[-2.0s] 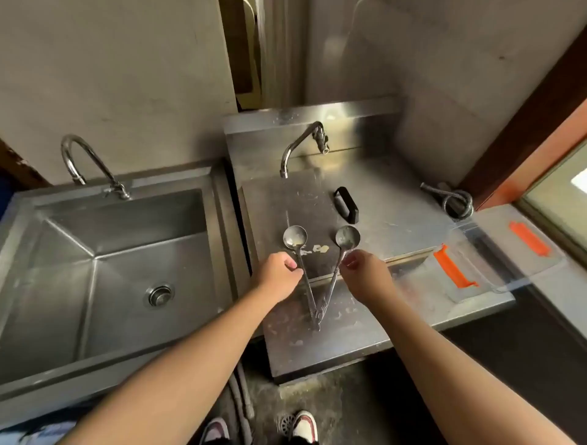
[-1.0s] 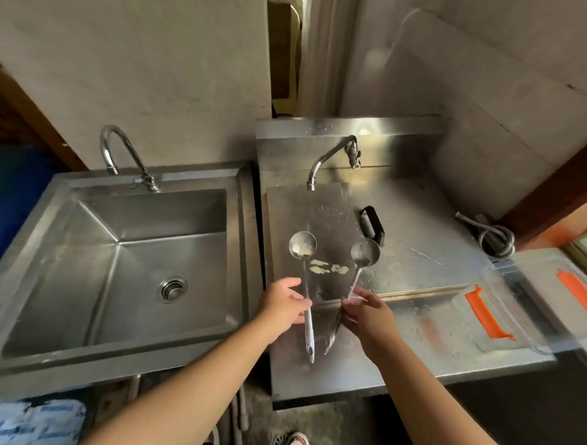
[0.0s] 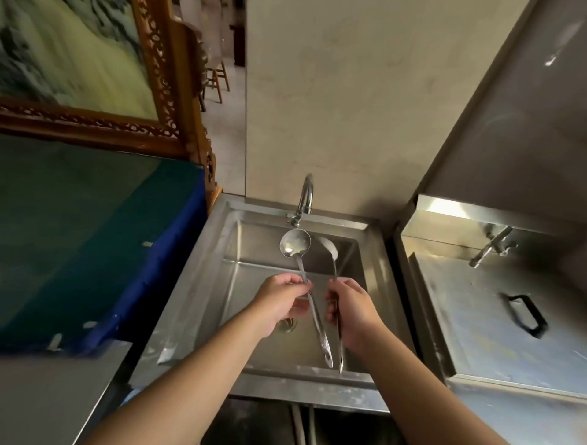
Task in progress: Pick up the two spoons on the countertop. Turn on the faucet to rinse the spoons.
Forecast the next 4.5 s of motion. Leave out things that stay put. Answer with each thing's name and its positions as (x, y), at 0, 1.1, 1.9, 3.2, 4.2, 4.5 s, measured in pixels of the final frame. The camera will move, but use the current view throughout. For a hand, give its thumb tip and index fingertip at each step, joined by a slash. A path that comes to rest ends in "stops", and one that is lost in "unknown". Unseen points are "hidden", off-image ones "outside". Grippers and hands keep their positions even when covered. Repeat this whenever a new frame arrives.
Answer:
steel ladle spoon: (308, 292) (330, 257) (309, 256) (316, 254) stops
steel ladle spoon: (337, 295) (337, 260) (318, 256) (329, 249) stops
left hand: (312, 286)/(309, 287) (310, 268)/(307, 264) (292, 224)/(294, 212) (288, 221)/(290, 220) (291, 219)/(292, 215) (291, 219)/(292, 215)
right hand: (331, 289)/(330, 290) (332, 252)/(334, 259) (308, 253)/(313, 251) (313, 247)/(327, 253) stops

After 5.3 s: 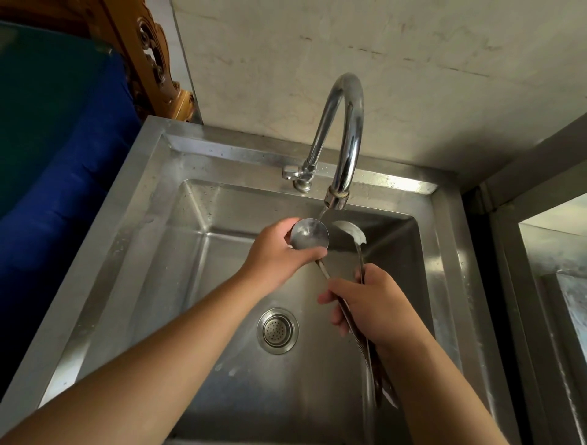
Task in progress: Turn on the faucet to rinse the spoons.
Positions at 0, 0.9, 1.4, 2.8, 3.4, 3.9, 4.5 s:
steel ladle spoon: (338, 294) (341, 296) (335, 303) (331, 297) (323, 300) (329, 297) (324, 303)
steel ladle spoon: (363, 294) (370, 301) (362, 306) (358, 300) (347, 308) (354, 309) (347, 315)
left hand: (327, 252)/(315, 230) (307, 245)/(318, 217) (332, 232)/(312, 239) (307, 205)/(292, 232) (328, 248)/(304, 240) (305, 217)/(291, 243) (295, 232)/(314, 229)
right hand: (332, 283)/(339, 284) (335, 285)/(355, 287) (328, 290)/(351, 294) (323, 279)/(349, 290) (312, 287)/(315, 298) (319, 283)/(325, 291) (313, 286)/(332, 297)

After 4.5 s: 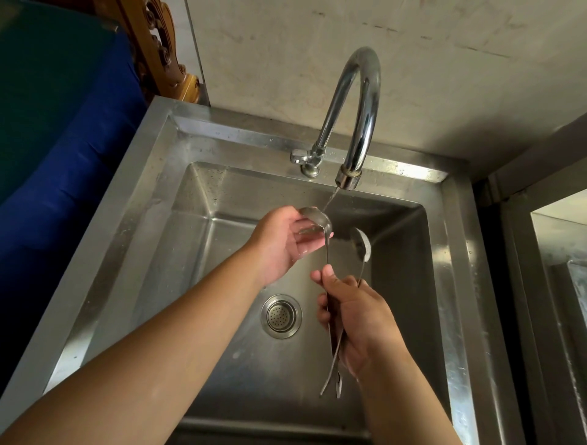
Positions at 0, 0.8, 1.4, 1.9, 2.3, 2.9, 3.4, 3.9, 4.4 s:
steel ladle spoon: (330, 286) (324, 253) (321, 264) (321, 254) (322, 263) (313, 265) (316, 263) (320, 284) (315, 301)
steel ladle spoon: (354, 298) (351, 271) (355, 281) (344, 276) (348, 282) (348, 275) (338, 256) (338, 258) (329, 267)
left hand: (302, 216)/(321, 214) (337, 226)/(330, 191) (340, 196)/(339, 201) (334, 207)/(334, 197) (337, 239)/(334, 202) (317, 175)/(321, 198) (298, 244)/(307, 227) (314, 242)/(314, 240) (334, 244)/(325, 212)
right hand: (320, 269)/(339, 280) (320, 254)/(344, 269) (319, 277)/(348, 289) (315, 260)/(335, 270) (316, 268)/(338, 281) (311, 275)/(343, 284) (334, 246)/(325, 266) (333, 241)/(330, 265) (326, 254)/(313, 272)

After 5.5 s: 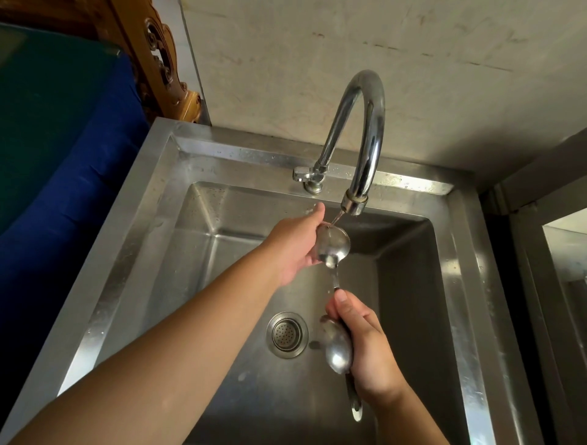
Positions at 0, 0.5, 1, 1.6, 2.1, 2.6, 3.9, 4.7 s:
steel ladle spoon: (343, 360) (323, 338) (321, 342) (351, 351) (352, 340) (329, 338) (328, 342) (314, 349)
steel ladle spoon: (338, 298) (331, 290) (326, 288) (331, 285) (348, 301) (336, 304) (335, 308) (325, 309)
left hand: (327, 208)/(329, 227) (352, 252)/(334, 219) (336, 201)/(337, 214) (297, 192)/(332, 213) (311, 235)/(326, 225) (339, 252)/(323, 232) (319, 225)/(327, 222) (333, 241)/(321, 232)
right hand: (335, 294)/(342, 327) (328, 278)/(329, 311) (322, 278)/(325, 311) (326, 290)/(328, 304) (335, 297)/(332, 307) (324, 305)/(320, 321) (324, 302)/(317, 319) (316, 304)/(307, 320)

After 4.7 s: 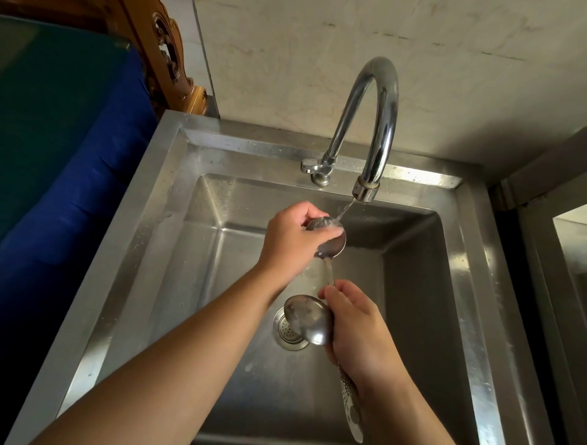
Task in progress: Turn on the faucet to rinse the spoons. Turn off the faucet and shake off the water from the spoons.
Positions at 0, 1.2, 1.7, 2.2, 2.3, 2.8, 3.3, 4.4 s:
steel ladle spoon: (324, 336) (340, 328) (337, 336) (347, 327) (351, 328) (351, 343) (347, 344) hidden
steel ladle spoon: (334, 298) (342, 300) (338, 300) (354, 295) (358, 295) (362, 306) (357, 308) hidden
left hand: (342, 231)/(330, 223) (322, 226)/(335, 212) (338, 247)/(333, 221) (311, 197)/(336, 196) (301, 191)/(318, 175) (291, 220)/(315, 184) (350, 382)/(351, 393) unknown
right hand: (325, 293)/(316, 308) (331, 285)/(327, 303) (328, 294)/(320, 311) (344, 280)/(328, 286) (348, 281)/(333, 285) (356, 288)/(340, 295) (350, 304)/(348, 319) unknown

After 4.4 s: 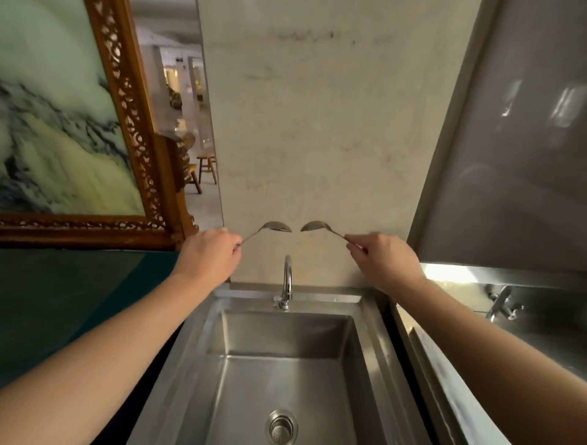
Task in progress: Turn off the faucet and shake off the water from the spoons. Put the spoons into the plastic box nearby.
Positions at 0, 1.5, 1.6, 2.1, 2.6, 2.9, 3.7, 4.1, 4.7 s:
steel ladle spoon: (246, 239) (531, 364) outside outside outside outside outside outside outside
steel ladle spoon: (349, 240) outside outside hidden outside outside outside outside outside
left hand: (236, 244)/(236, 254) (562, 384)/(548, 370) outside outside outside outside outside outside outside
right hand: (349, 242)/(342, 234) outside outside unknown

